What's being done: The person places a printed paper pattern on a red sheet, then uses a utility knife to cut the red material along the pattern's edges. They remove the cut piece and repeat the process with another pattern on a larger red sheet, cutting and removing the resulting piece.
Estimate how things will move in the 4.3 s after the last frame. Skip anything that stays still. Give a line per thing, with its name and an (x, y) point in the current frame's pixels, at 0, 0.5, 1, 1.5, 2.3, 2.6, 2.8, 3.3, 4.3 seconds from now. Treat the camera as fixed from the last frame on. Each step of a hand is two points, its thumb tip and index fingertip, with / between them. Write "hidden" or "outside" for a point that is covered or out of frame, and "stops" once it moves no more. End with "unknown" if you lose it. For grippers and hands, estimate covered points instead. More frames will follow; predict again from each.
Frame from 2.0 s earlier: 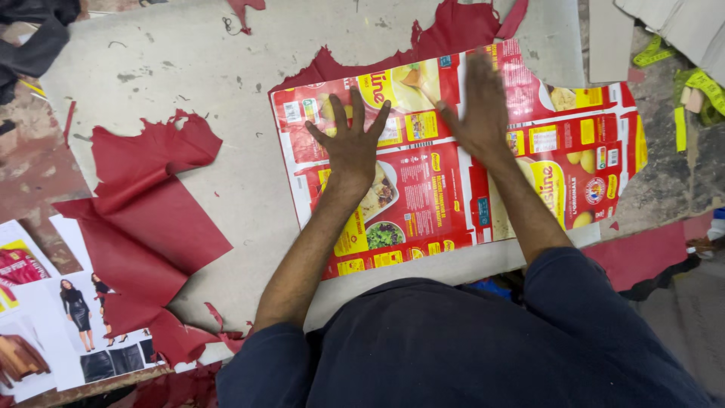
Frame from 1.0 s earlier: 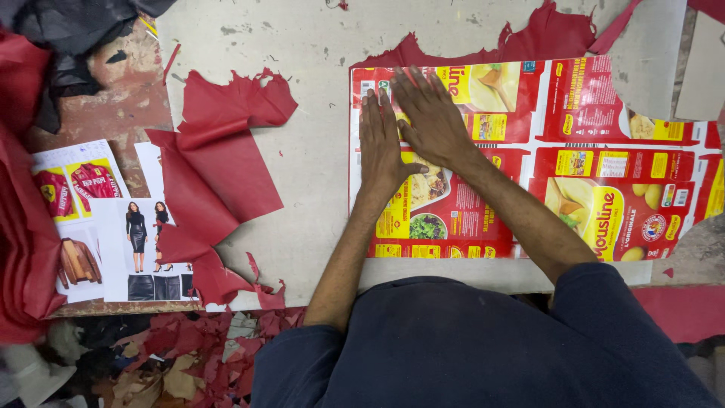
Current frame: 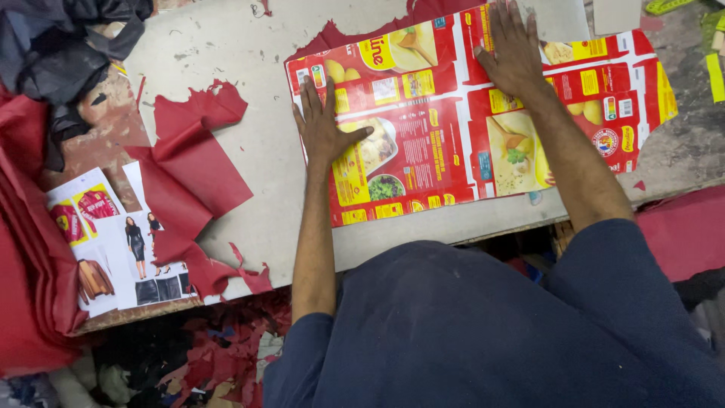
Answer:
printed red and yellow paper pattern: (470, 111) (470, 111) (475, 112) (393, 122) (393, 125) (407, 125) (407, 126) (409, 121) (484, 110)
left hand: (371, 135)/(326, 78) (376, 123)/(322, 67) (374, 121)/(316, 66) (333, 130)/(331, 81) (319, 110)/(315, 80) (341, 90)/(325, 64) (334, 98)/(324, 74) (333, 96)/(317, 70) (375, 122)/(318, 67)
right hand: (472, 52)/(493, 6) (588, 188)/(623, 177) (549, 174)/(562, 160) (434, 210)/(417, 185) (427, 209)/(416, 188) (454, 203)/(444, 178) (461, 201)/(453, 175) (471, 199)/(461, 171) (515, 202)/(532, 181)

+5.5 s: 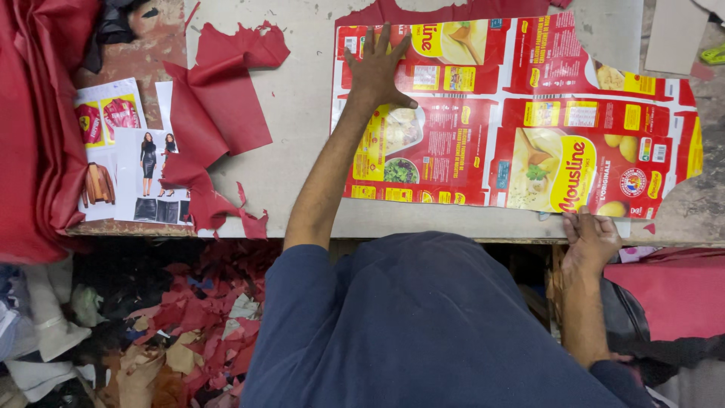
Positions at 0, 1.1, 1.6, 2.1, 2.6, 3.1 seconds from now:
teal utility knife: (548, 215) (552, 230) (571, 231) (703, 251) (361, 24) (378, 26)
left hand: (413, 113)/(409, 32) (406, 117)/(401, 39) (407, 118)/(402, 41) (422, 116)/(407, 47) (425, 115)/(382, 45) (417, 120)/(364, 54)
right hand: (584, 208)/(588, 210) (536, 225)/(555, 221) (564, 231)/(577, 228) (686, 263)/(703, 251) (376, 36)/(370, 26) (365, 46)/(356, 36)

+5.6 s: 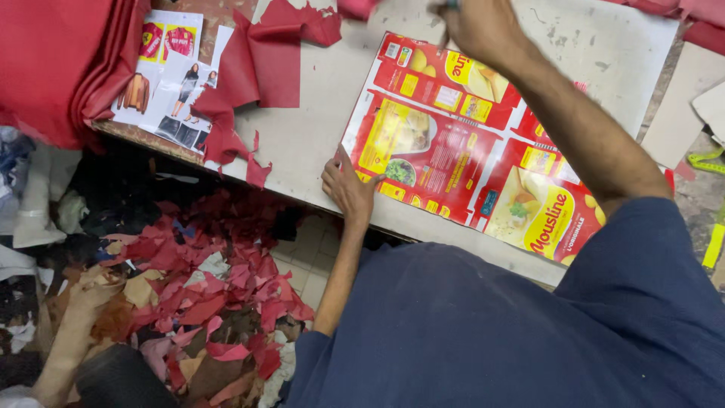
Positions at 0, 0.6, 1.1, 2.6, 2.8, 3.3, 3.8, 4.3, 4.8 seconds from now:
printed red and yellow paper pattern: (504, 147) (671, 188) outside hidden hidden hidden hidden hidden hidden
teal utility knife: (451, 11) hidden hidden (478, 219) (476, 220) (559, 260) (562, 223) (519, 236) (582, 260)
left hand: (382, 180)/(340, 150) (705, 350)/outside outside (406, 169)/(409, 146) (407, 169)/(408, 147) (408, 165)/(407, 141) (571, 342)/(599, 320) (470, 213)/(473, 191) (510, 277)/(519, 230)
right hand: (438, 8)/outside (537, 243)/(583, 221) (625, 262)/(662, 251) (454, 217)/(449, 212) (455, 217)/(446, 212) (557, 261)/(539, 249) (559, 224)/(556, 215) (499, 234)/(486, 226) (593, 264)/(575, 252)

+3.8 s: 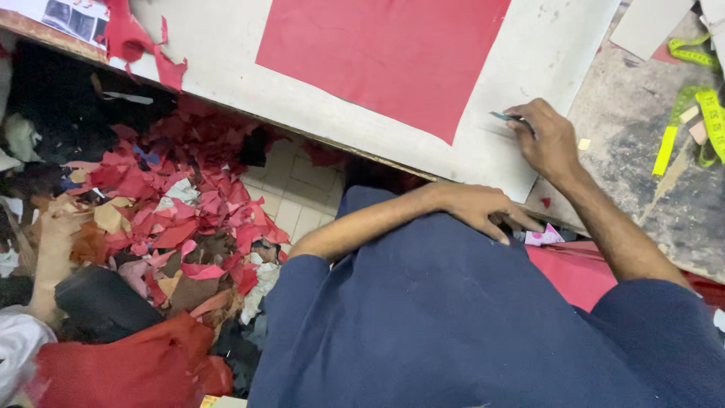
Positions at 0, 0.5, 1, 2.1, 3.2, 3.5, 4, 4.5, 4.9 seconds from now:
teal utility knife: (512, 119) (468, 138) (535, 164) (564, 87) stops
left hand: (506, 247)/(540, 226) (422, 118)/(426, 90) (460, 188)/(474, 135) (422, 85)/(447, 31) outside (411, 38)/outside (428, 49)/outside (416, 47)/outside outside
right hand: (515, 125)/(512, 114) (452, 141)/(439, 132) (549, 172)/(532, 159) (358, 82)/(355, 39) outside outside outside outside (406, 22)/outside

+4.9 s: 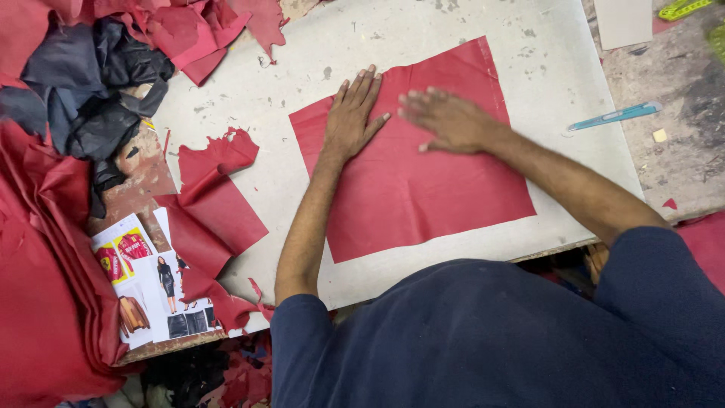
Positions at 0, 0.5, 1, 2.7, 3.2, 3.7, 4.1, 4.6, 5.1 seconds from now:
small red leather sheet: (410, 153) (410, 153) (408, 147) (680, 7) stops
ragged folded red leather scrap: (211, 218) (211, 218) (211, 218) (211, 218) (211, 218) (211, 218) (212, 193) (195, 66) (183, 75)
large red leather hide with white markings: hidden hidden hidden outside outside (391, 33) (431, 92) (420, 132) (416, 139)
left hand: (391, 115)/(378, 74) (391, 115)/(376, 72) (332, 196)/(305, 196) outside (713, 320)/(691, 320) (473, 219)/(480, 204) (167, 231)/(162, 226) (289, 47)/(262, 49) (300, 65)/(296, 89)
right hand: (417, 151)/(399, 106) (451, 152)/(450, 118) (534, 210)/(551, 205) outside unknown

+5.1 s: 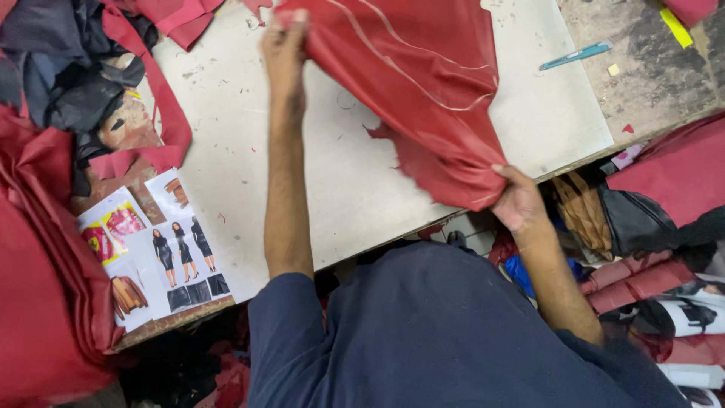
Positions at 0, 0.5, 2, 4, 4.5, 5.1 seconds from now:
large red leather hide with white markings: (413, 79) (274, 251) (365, 112) (379, 44) (410, 113) (398, 121)
left hand: (299, 8)/(295, 35) (270, 288)/(268, 286) (338, 177)/(331, 173) (121, 92)/(75, 79) (240, 200)/(199, 209) (312, 224)/(271, 231)
right hand: (494, 169)/(485, 151) (425, 235)/(409, 238) (439, 89)/(454, 65) outside (591, 85)/(577, 64) (464, 135)/(473, 87)

